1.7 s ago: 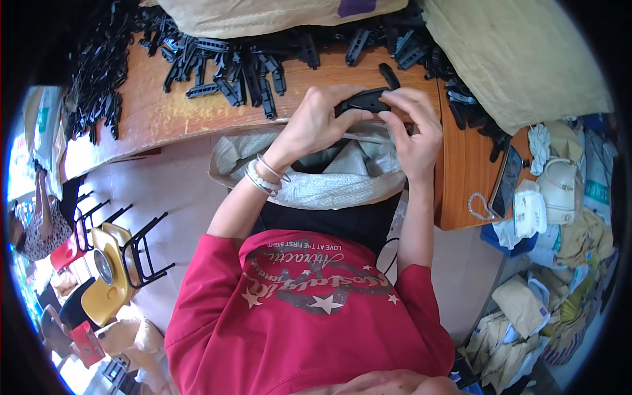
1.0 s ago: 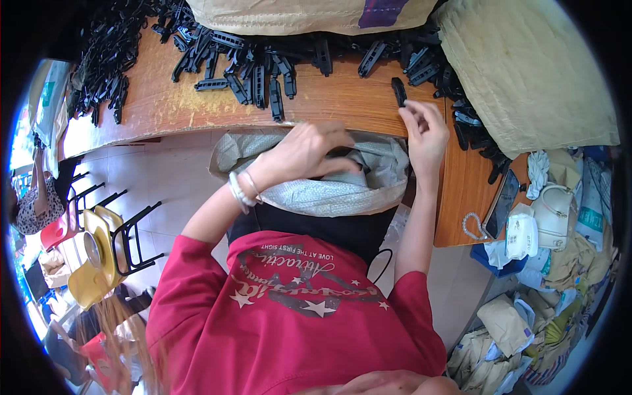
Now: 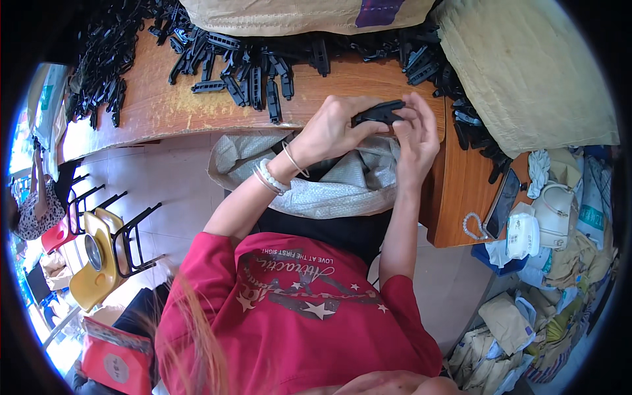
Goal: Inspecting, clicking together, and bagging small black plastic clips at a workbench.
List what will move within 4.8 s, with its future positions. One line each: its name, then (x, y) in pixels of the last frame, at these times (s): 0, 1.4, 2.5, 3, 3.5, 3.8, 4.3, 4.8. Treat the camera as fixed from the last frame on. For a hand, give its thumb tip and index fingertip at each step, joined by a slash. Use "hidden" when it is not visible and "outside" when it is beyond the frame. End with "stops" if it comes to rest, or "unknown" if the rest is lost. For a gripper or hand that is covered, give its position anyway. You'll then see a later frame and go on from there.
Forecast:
large tan woven sack: (526, 77) (543, 93) (532, 92) (533, 99) (534, 99) (534, 101) (539, 109) (539, 109)
left hand: (382, 128)/(379, 112) (465, 59)/(465, 65) (469, 60)/(459, 66) (467, 65)/(457, 75) (461, 64)/(451, 75) (451, 57)/(447, 67) (393, 134)/(399, 79) (431, 148)/(451, 119)
right hand: (398, 115)/(402, 105) (447, 99)/(483, 116) (412, 79)/(432, 72) (405, 84)/(421, 69) (382, 82)/(397, 63) (379, 79)/(396, 60) (421, 76)/(428, 52) (453, 132)/(479, 133)

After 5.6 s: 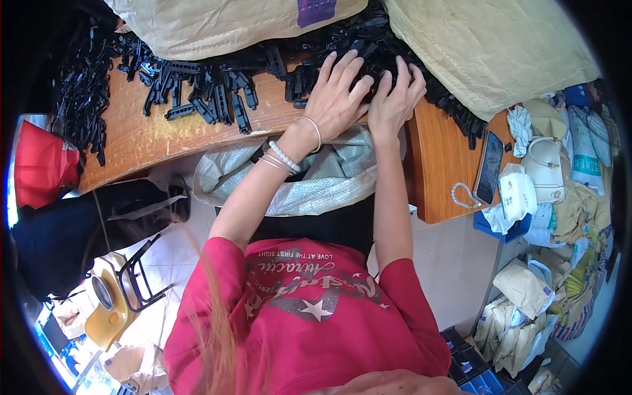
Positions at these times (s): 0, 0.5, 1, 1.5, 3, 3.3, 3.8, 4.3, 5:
curved black clip lever: hidden hidden hidden hidden (366, 121) (315, 135) (302, 150) (293, 158) hidden
slotted black clip base: hidden hidden hidden hidden (242, 102) (250, 113) (295, 138) (292, 153) hidden
left hand: (366, 105)/(372, 81) (377, 108)/(396, 78) (400, 230)/(411, 219) outside (250, 109)/(238, 111) (253, 120)/(243, 120) (285, 147)/(291, 137) (290, 171)/(287, 145) (242, 110)/(232, 109)
right hand: (387, 74)/(399, 59) (390, 88)/(415, 64) (379, 80)/(407, 61) (369, 81)/(401, 59) (358, 126)/(365, 115) (318, 139)/(318, 123) (305, 159)/(301, 145) (300, 164)/(297, 138) (311, 114)/(311, 97)

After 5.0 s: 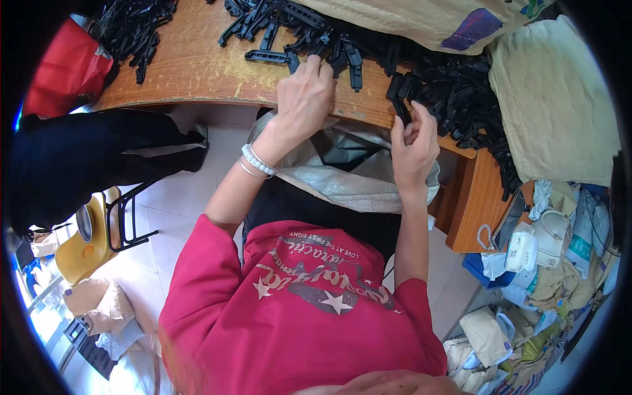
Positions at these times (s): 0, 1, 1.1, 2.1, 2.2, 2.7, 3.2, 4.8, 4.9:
curved black clip lever: (401, 110) (368, 132) (368, 132) hidden hidden hidden hidden hidden hidden
slotted black clip base: (324, 71) (372, 123) (371, 122) hidden hidden hidden hidden hidden hidden
curved black clip lever: hidden hidden hidden (420, 91) (419, 91) (374, 106) (375, 140) hidden hidden
slotted black clip base: hidden hidden hidden hidden (345, 48) (352, 59) (381, 123) hidden hidden
slotted black clip base: hidden hidden hidden hidden hidden (327, 74) (330, 158) (354, 88) (355, 88)
curved black clip lever: hidden hidden hidden hidden hidden (398, 90) (398, 90) (387, 82) (387, 82)
left hand: (333, 84)/(324, 79) (372, 146)/(376, 132) (371, 147)/(376, 130) (360, 58)/(348, 69) (356, 62)/(353, 54) (351, 64)/(341, 61) (374, 123)/(378, 120) (360, 95)/(351, 82) (359, 98)/(350, 86)
right hand: (400, 120)/(410, 105) (380, 140)/(385, 124) (377, 141)/(384, 123) (413, 100)/(419, 82) (415, 98)/(421, 82) (387, 116)/(390, 104) (387, 149)/(391, 137) (389, 96)/(392, 83) (389, 97)/(392, 83)

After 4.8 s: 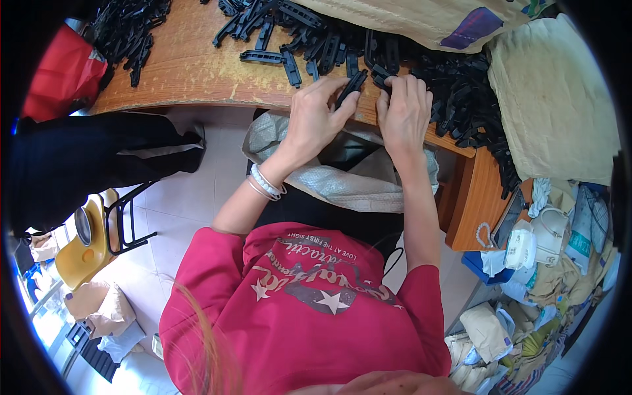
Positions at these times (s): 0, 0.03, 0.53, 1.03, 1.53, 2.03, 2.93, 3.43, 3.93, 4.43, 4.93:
slotted black clip base: (351, 88) (351, 88) (355, 90) (369, 110) (360, 121) hidden hidden hidden hidden hidden hidden
curved black clip lever: (383, 81) (383, 81) (397, 84) (375, 120) (365, 126) hidden hidden hidden hidden hidden hidden
curved black clip lever: hidden hidden hidden (387, 78) (387, 78) (392, 76) (383, 129) (383, 132) hidden hidden hidden
slotted black clip base: (352, 63) (352, 63) (352, 63) (352, 63) (352, 63) (355, 77) (380, 119) (387, 124) hidden hidden hidden
curved black clip lever: hidden hidden hidden hidden hidden hidden (383, 81) (383, 81) (380, 79) (390, 91) (367, 122)
slotted black clip base: hidden hidden hidden hidden hidden hidden (315, 72) (315, 72) (315, 72) (341, 69) (377, 104)
left hand: (356, 95)/(347, 81) (355, 98)/(346, 85) (355, 91)/(354, 83) (373, 136)/(378, 103) (369, 137)/(373, 108) (351, 77)/(349, 70) (380, 141)/(383, 117) (363, 141)/(382, 117) (344, 125)/(351, 113) (350, 77)/(348, 67) (372, 103)/(371, 104)
right hand: (386, 95)/(389, 82) (386, 96)/(389, 82) (390, 96)/(398, 83) (387, 123)/(394, 116) (384, 124)/(381, 112) (386, 80)/(390, 73) (389, 137)/(395, 124) (387, 138)/(397, 116) (388, 92)/(395, 82) (390, 99)/(385, 88) (374, 128)/(377, 115)

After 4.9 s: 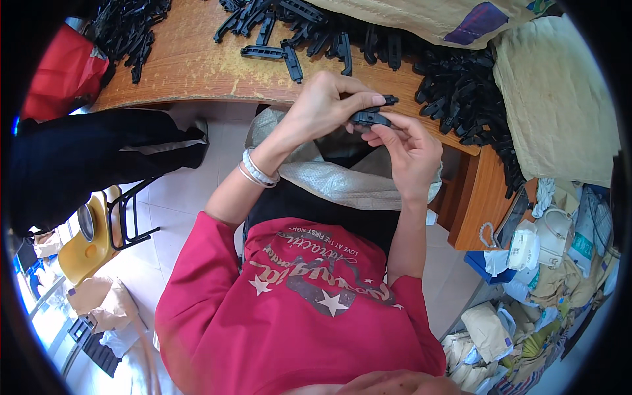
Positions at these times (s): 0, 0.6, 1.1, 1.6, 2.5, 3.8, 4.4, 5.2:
curved black clip lever: (370, 118) (378, 129) (345, 130) hidden hidden hidden hidden hidden
slotted black clip base: (380, 101) (382, 120) (345, 126) hidden hidden hidden hidden hidden
curved black clip lever: hidden hidden hidden hidden (418, 110) (376, 138) hidden hidden
slotted black clip base: (345, 54) (345, 54) (345, 54) (345, 54) (345, 54) (374, 131) hidden hidden
curved black clip lever: hidden hidden hidden hidden hidden (397, 101) (394, 101) (378, 130)
slotted black clip base: (262, 52) (262, 52) (262, 52) (262, 52) (262, 52) (262, 52) (262, 52) (375, 110)
left hand: (375, 99)/(375, 100) (370, 140)/(384, 114) (342, 98)/(348, 126) (432, 138)/(454, 126) (400, 115)/(405, 94) (368, 152)/(374, 128) (311, 88)/(317, 77) (366, 102)/(370, 100)
right hand: (378, 125)/(380, 112) (381, 135)/(394, 112) (449, 108)/(458, 113) (478, 129)/(481, 122) (433, 119)/(435, 108) (387, 141)/(399, 119) (406, 107)/(408, 98) (392, 135)/(394, 123)

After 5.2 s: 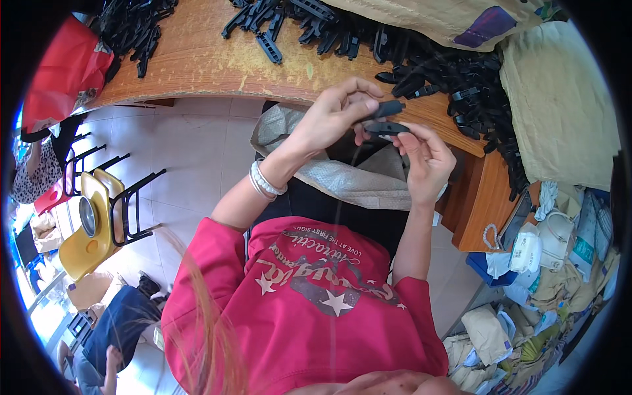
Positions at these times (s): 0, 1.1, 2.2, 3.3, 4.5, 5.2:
slotted black clip base: (269, 47) (269, 43) (380, 119) hidden hidden hidden
curved black clip lever: hidden (415, 96) (378, 128) hidden hidden hidden
curved black clip lever: hidden hidden (387, 99) (367, 95) (369, 129) hidden
slotted black clip base: hidden hidden hidden (321, 31) (366, 122) hidden
left hand: (376, 100)/(379, 99) (269, 62)/(283, 41) (373, 141)/(385, 111) (333, 38)/(317, 27) (368, 145)/(369, 121) (365, 72)/(361, 59)
right hand: (401, 134)/(402, 122) (420, 102)/(425, 89) (386, 131)/(401, 109) (366, 104)/(368, 85) (384, 125)/(381, 112) (436, 87)/(439, 74)

